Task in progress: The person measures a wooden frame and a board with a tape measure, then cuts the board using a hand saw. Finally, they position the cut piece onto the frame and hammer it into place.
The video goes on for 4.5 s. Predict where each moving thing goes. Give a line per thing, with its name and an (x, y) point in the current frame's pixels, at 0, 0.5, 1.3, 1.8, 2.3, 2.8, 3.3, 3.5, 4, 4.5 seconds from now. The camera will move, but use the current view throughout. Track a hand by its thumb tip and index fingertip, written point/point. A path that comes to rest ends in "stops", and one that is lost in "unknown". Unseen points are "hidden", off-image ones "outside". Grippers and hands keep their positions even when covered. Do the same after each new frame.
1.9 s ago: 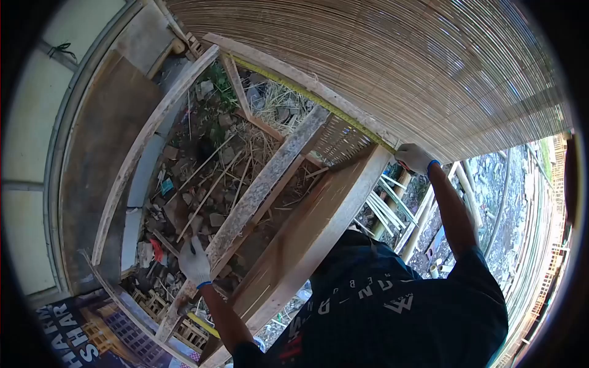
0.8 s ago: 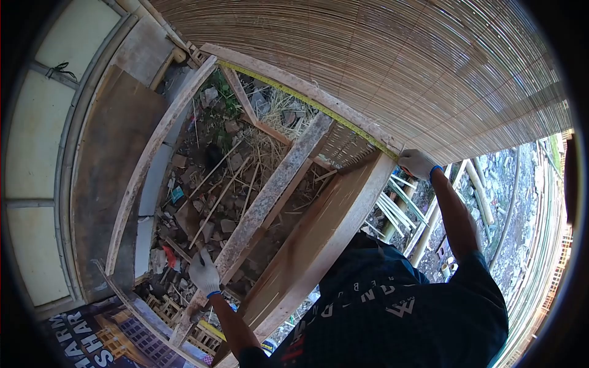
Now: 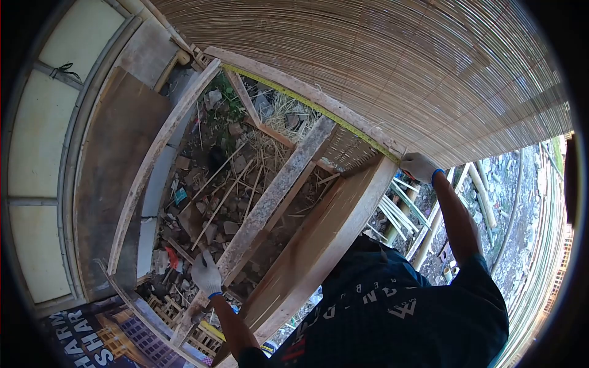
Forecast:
orange and black tape measure with yellow blade: (405, 166) (405, 166) (272, 328) (221, 356) (218, 366) (214, 363) outside outside outside outside
left hand: (205, 251)/(205, 254) (205, 250)/(206, 255) (249, 319)/(255, 305) (208, 352)/(215, 351) (203, 359)/(212, 361) (199, 356)/(206, 358) (196, 365)/outside (197, 367)/outside (194, 366)/outside (194, 364)/(201, 367)
right hand: (402, 164)/(406, 172) (402, 165)/(405, 172) (257, 327)/(257, 322) (237, 356)/(227, 344) (265, 318)/(258, 308) stops

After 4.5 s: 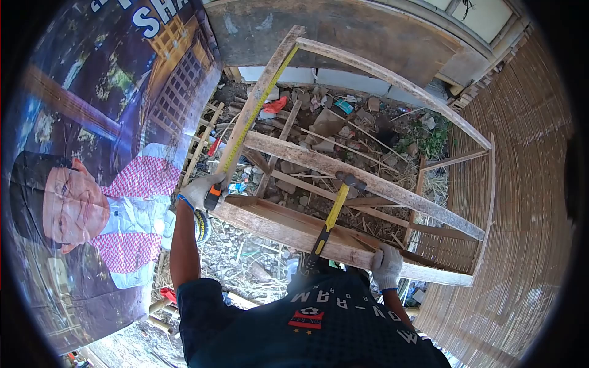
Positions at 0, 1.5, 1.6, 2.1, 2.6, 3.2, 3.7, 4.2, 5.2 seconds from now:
orange and black tape measure with yellow blade: (214, 196) (217, 210) (219, 214) (350, 250) (376, 292) (387, 321) outside outside outside
left hand: (222, 173)/(220, 186) (219, 184)/(224, 195) (220, 184)/(225, 199) (350, 211)/(342, 228) (382, 262)/(368, 271) (389, 298)/(377, 305) (378, 344)/(366, 349) outside outside
right hand: (379, 252)/(381, 245) (383, 254)/(385, 250) (383, 253)/(386, 250) (383, 254)/(386, 256) (384, 254)/(386, 257) (388, 295)/(397, 294) (377, 365)/(379, 359) outside outside

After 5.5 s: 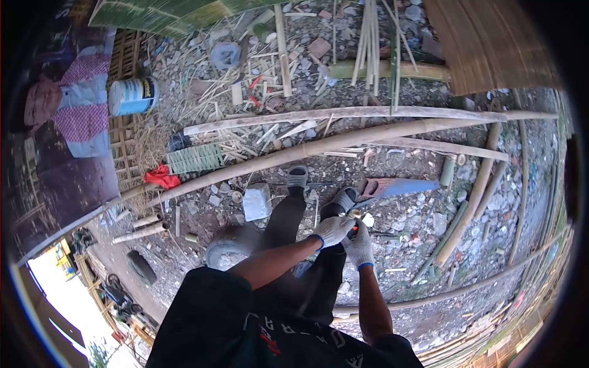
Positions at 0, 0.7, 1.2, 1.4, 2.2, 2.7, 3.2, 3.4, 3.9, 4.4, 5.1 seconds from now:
orange and black tape measure with yellow blade: (352, 228) (340, 174) stops
short brownish wooden board: (419, 144) (419, 144) (419, 144) (419, 144) (419, 144) (418, 144) (406, 161) (387, 168) (379, 161) (379, 159) (343, 121)
long pale wooden plank: (336, 113) (336, 113) (380, 108) (368, 104) (363, 101) stops
long tan bamboo pole: (308, 150) (308, 150) (308, 150) (308, 150) (308, 150) (368, 139) stops
left hand: (354, 221)/(350, 224) (313, 122)/(308, 112) (307, 114)/(305, 102) (303, 108)/(302, 100) (308, 99)/(303, 91) (312, 153)/(315, 136) (327, 169)/(328, 150) (340, 170)/(341, 178) (324, 159)/(326, 168) (317, 169)/(320, 157) (278, 106)/(273, 97)
right hand: (339, 235)/(355, 220) (336, 176)/(343, 162) (339, 176)/(345, 163) (339, 177)/(344, 164) (339, 176)/(345, 164) (389, 148)/(392, 138) (373, 166)/(376, 162) (349, 174)/(353, 171) (409, 171)/(402, 160) (420, 153)/(415, 150) (345, 159)/(349, 153)

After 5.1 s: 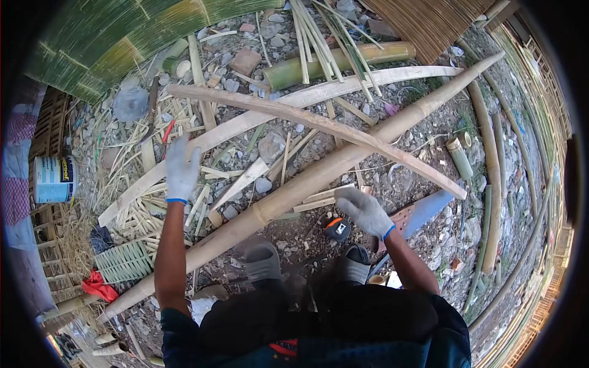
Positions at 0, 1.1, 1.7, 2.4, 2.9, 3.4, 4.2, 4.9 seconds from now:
orange and black tape measure with yellow blade: (337, 229) (317, 210) (320, 220) (360, 211) (394, 184) (375, 168) (410, 167) (422, 170)
short brownish wooden board: (331, 127) (331, 127) (331, 127) (331, 127) (331, 127) (331, 127) (360, 128) (366, 131)
left hand: (195, 148)/(186, 134) (300, 208)/(306, 197) (303, 211)/(311, 206) (194, 144)/(201, 144) (208, 103)/(215, 105) (219, 98)/(224, 102) (241, 109)/(241, 111) (295, 125)/(297, 109)
right hand: (337, 204)/(338, 192) (305, 237)/(306, 189) (303, 230)/(313, 199) (346, 217)/(349, 209) (390, 187)/(389, 188) (378, 166)/(376, 169) (411, 164)/(410, 163) (422, 167)/(424, 169)

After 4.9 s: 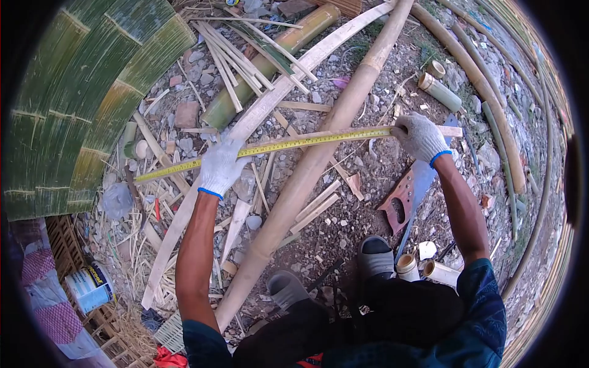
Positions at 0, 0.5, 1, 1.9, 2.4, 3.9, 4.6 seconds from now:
orange and black tape measure with yellow blade: (401, 131) (387, 103) (358, 83) (346, 84) (334, 88) (399, 243) hidden
short brownish wooden board: (299, 141) (259, 170) (223, 170) (209, 184) (177, 200) (193, 192) (168, 213)
hand saw with reddish wooden handle: (416, 182) (416, 182) (416, 182) (416, 182) (416, 182) (416, 182) (444, 178)
left hand: (247, 159)/(241, 142) (254, 186)/(244, 178) (236, 178)/(224, 171) (228, 196)/(217, 171) (228, 194)/(220, 172) (220, 192)/(221, 167) (198, 203)/(199, 185)
right hand: (396, 131)/(401, 131) (384, 103)/(388, 100) (358, 80)/(363, 79) (355, 79)/(360, 77) unknown

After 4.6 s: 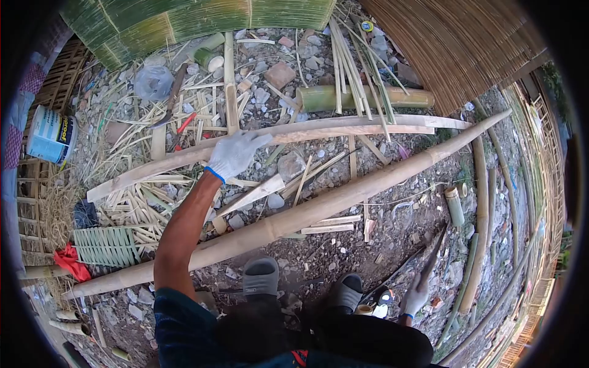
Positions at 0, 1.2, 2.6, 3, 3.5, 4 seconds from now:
short brownish wooden board: (290, 137) (233, 137) (249, 127) (248, 129) (247, 127) (255, 127)
hand saw with reddish wooden handle: (432, 260) (521, 123) (251, 156) (247, 149) (248, 143) (248, 142)
left hand: (250, 149)/(267, 136) (195, 170)/(200, 154) (225, 150)/(231, 131) stops
right hand: (417, 274)/(418, 277) (527, 209)/(514, 203) (284, 200)/(284, 186) (274, 189)/(276, 177) (277, 187)/(277, 173) (269, 178)/(272, 164)

